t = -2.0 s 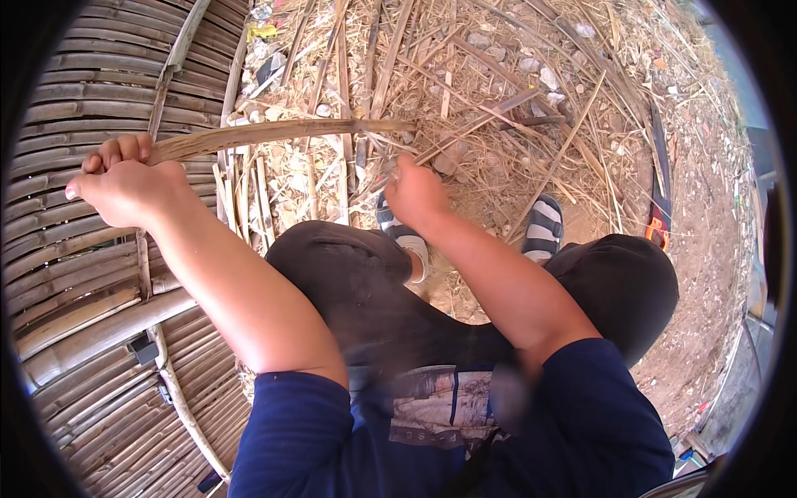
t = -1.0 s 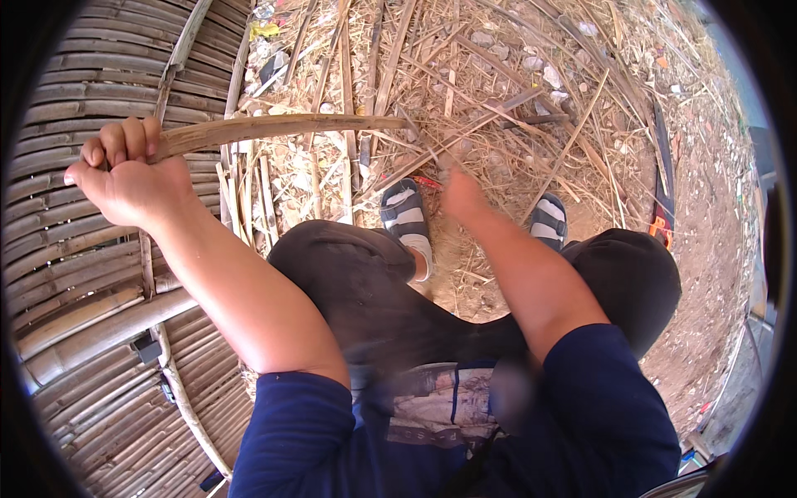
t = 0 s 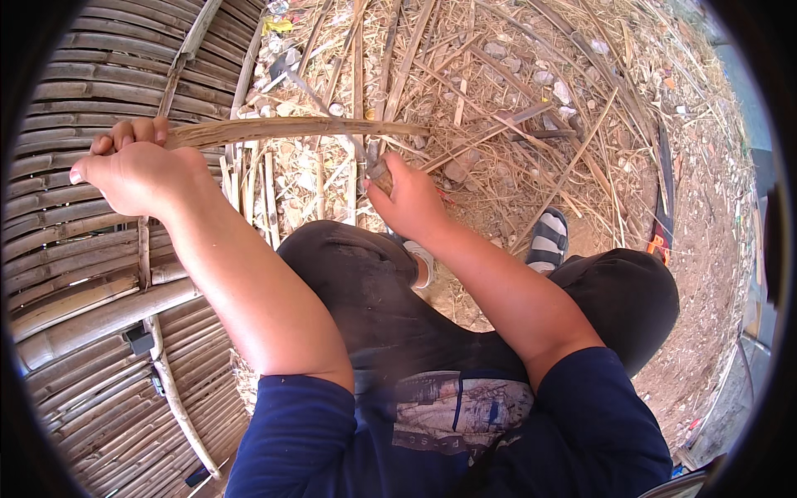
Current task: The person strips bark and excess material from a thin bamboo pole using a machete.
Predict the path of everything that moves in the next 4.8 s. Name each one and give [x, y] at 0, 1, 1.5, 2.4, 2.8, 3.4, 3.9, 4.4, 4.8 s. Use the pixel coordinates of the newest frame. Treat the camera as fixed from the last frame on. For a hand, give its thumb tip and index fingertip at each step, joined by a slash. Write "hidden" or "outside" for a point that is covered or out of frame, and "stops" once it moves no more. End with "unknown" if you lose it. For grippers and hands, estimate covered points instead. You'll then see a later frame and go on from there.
long split bamboo strip: [280, 127] [280, 137] [281, 134] [285, 127] [291, 128] [294, 135] [287, 127] [238, 147] [278, 228]
machete with wooden handle: [334, 120] [333, 138] [375, 138] [396, 136] [357, 139] [413, 152] [421, 148] [438, 34] outside
left hand: [78, 174]/[111, 145] [95, 198]/[117, 177] [100, 190]/[115, 169] [106, 162]/[115, 150] [105, 168]/[115, 147] [108, 177]/[118, 162] [93, 159]/[123, 142] [73, 346]/[77, 331] [110, 374]/[111, 368]
right hand: [368, 183]/[383, 167] [376, 204]/[382, 183] [400, 195]/[409, 182] [415, 197]/[424, 180] [397, 200]/[406, 182] [420, 205]/[431, 190] [430, 201]/[439, 188] [418, 124]/[429, 118] [491, 95]/[490, 74]

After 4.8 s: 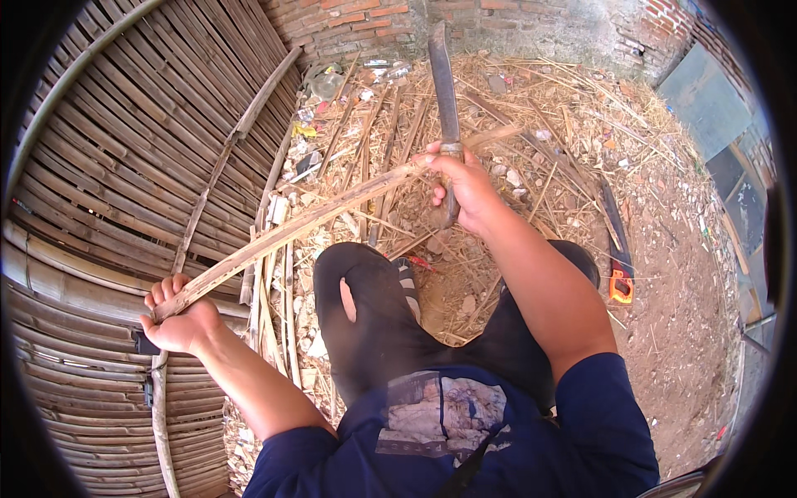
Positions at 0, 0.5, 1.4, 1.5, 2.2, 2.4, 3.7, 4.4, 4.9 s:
long split bamboo strip: [339, 204] [431, 202] [382, 194] [379, 193] [378, 199] [377, 199] [368, 197] [371, 202] [358, 206]
machete with wooden handle: [446, 102] [462, 108] [426, 146] [411, 169] [521, 85] [482, 90] [441, 149] [442, 117] [403, 188]
left hand: [142, 308]/[150, 298] [327, 330]/[292, 291] [297, 333]/[283, 350] [298, 333]/[285, 350] [276, 348]/[273, 356] [277, 345]/[272, 352] [269, 340]/[267, 347] [268, 343]/[265, 349] [258, 327]/[257, 332]
right hand: [430, 158]/[432, 152] [447, 183]/[451, 171] [493, 191]/[497, 172] [480, 201]/[485, 183] [515, 155]/[526, 151] [503, 165]/[513, 160] [484, 187]/[485, 173] [498, 181]/[500, 169] [477, 217]/[471, 206]

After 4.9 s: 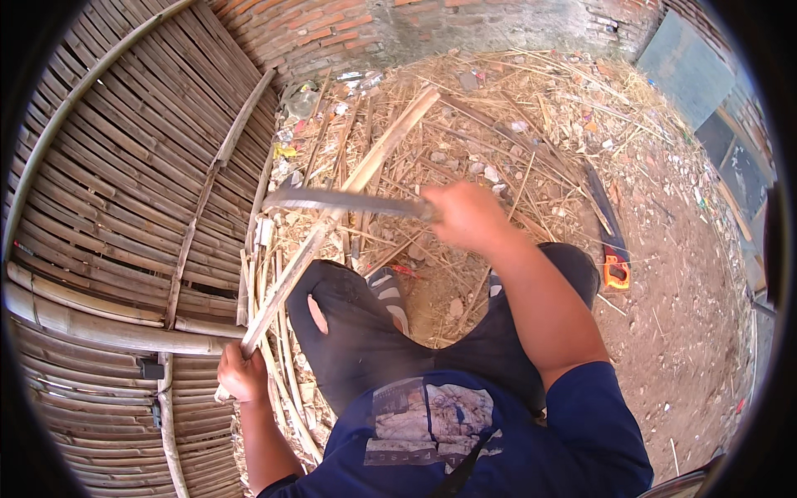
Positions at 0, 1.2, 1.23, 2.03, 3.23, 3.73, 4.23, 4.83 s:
long split bamboo strip: [326, 223] [339, 232] [340, 230] [355, 230] [286, 204] [288, 199] [293, 199] [305, 190]
machete with wooden handle: [359, 202] [443, 103] [444, 95] [493, 107] [488, 161] [402, 180] [325, 195] [332, 206]
left hand: [244, 346]/[243, 351] [238, 361]/[237, 361] [239, 361]/[237, 362] [247, 330]/[239, 330] [103, 264]/[122, 241] [201, 200]/[238, 186] [207, 195]/[239, 189] [215, 186]/[253, 177]
right hand: [437, 221]/[430, 211] [470, 162]/[480, 153] [467, 161]/[478, 153] [450, 146]/[453, 156] [452, 175]/[452, 182] [410, 225]/[421, 225] [347, 251]/[356, 240] [363, 258]/[368, 247]

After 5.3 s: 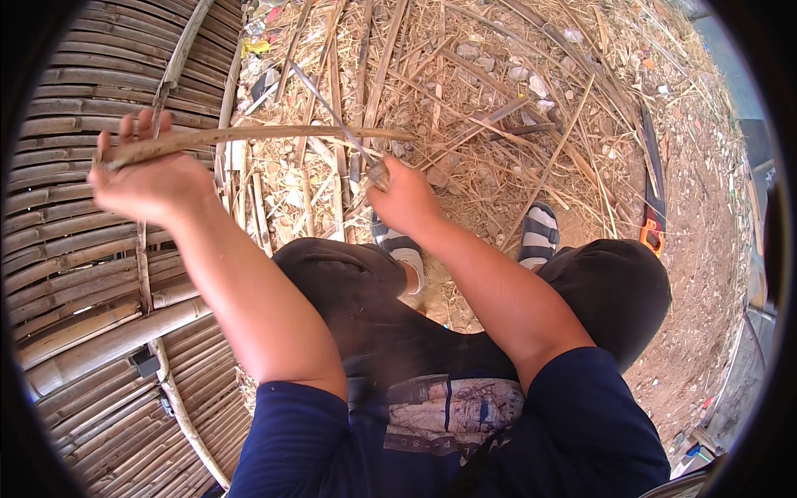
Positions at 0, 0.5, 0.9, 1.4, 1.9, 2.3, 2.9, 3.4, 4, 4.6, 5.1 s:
long split bamboo strip: [264, 132] [260, 153] stops
machete with wooden handle: [336, 120] [306, 144] [313, 149] [258, 158] [276, 157] [341, 145] [350, 149] [362, 150] [364, 152] [310, 150] [276, 159]
left hand: [96, 184]/[119, 128] [103, 190]/[112, 188] stops
right hand: [373, 190]/[383, 175] [358, 210]/[364, 190] [361, 215]/[365, 194] [339, 214]/[344, 196] [346, 214]/[349, 189] [379, 210]/[384, 193] [382, 212]/[389, 197] [398, 208]/[403, 190] [390, 208]/[396, 194] [368, 210]/[372, 190] [351, 215]/[353, 192]

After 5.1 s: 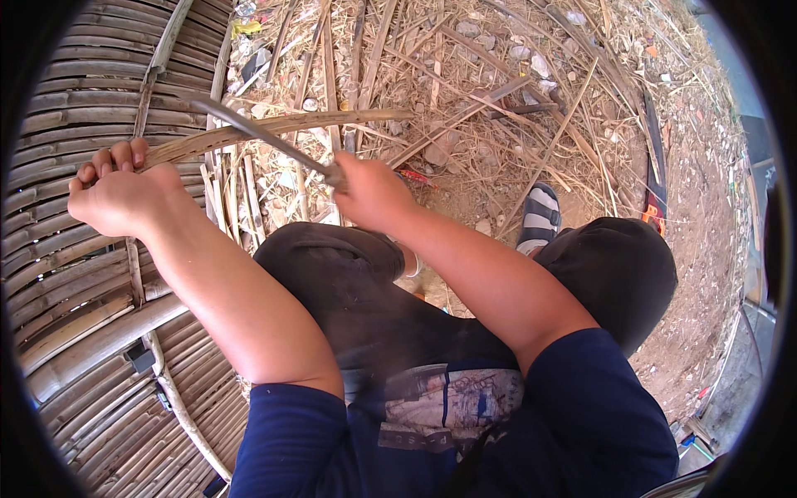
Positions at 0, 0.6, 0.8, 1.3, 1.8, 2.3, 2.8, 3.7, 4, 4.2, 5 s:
machete with wooden handle: [268, 137] [254, 146] [362, 130] [254, 141] [320, 127] [406, 135] [327, 130] [383, 119] [310, 112] [395, 128] [296, 30]
left hand: [91, 174]/[97, 176] [92, 172]/[97, 173] [92, 174]/[98, 173] [94, 172]/[100, 170] [96, 179]/[101, 174] [93, 176]/[100, 174] [74, 157]/[93, 173] [77, 161]/[94, 175] [75, 161]/[93, 175] [74, 165]/[93, 180] [60, 158]/[91, 173]
right hand: [347, 194]/[349, 171] [337, 198]/[340, 173] [396, 189]/[403, 175] [342, 196]/[347, 175] [361, 199]/[369, 181] [419, 191]/[427, 177] [357, 174]/[359, 150] [399, 178]/[405, 165] [368, 176]/[372, 155] [397, 173]/[407, 158] [315, 101]/[324, 77]

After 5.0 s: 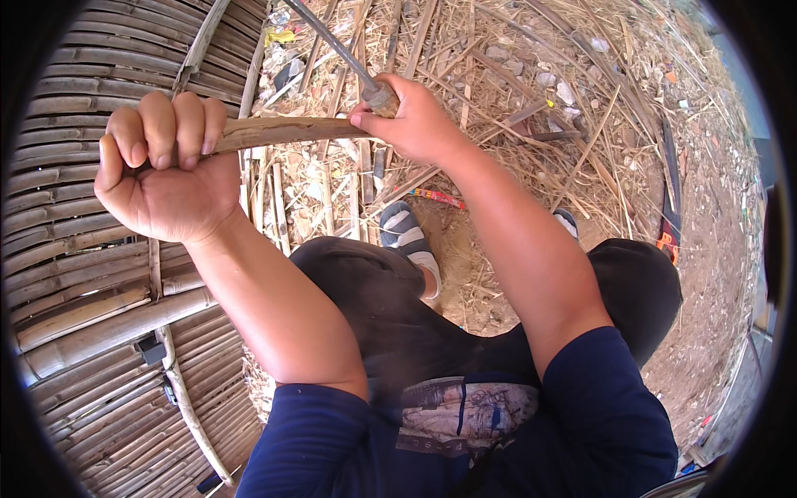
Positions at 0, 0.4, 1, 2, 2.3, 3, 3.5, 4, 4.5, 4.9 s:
long split bamboo strip: [299, 128] [292, 127] [263, 125] [264, 114] [265, 107] [259, 123] [266, 110] [266, 105] [322, 68] [374, 47]
machete with wooden handle: [339, 47] [346, 50] [334, 44] [267, 103] [300, 98] [307, 110] [277, 114] [297, 109] [396, 49] [446, 49]
left hand: [101, 146]/[134, 166] [100, 144]/[133, 159] [103, 142]/[125, 96] [130, 100]/[123, 96] [137, 85]/[128, 89] [118, 122]/[147, 103] [118, 122]/[148, 76] [114, 125]/[150, 64] outside outside
right hand: [355, 119]/[364, 95] [353, 117]/[365, 103] [340, 116]/[353, 97] [328, 219]/[358, 184] [355, 221]/[381, 192] [361, 222]/[372, 189] [333, 253]/[350, 204] [349, 232]/[370, 197] [449, 229]/[454, 188] [512, 207]/[503, 173]

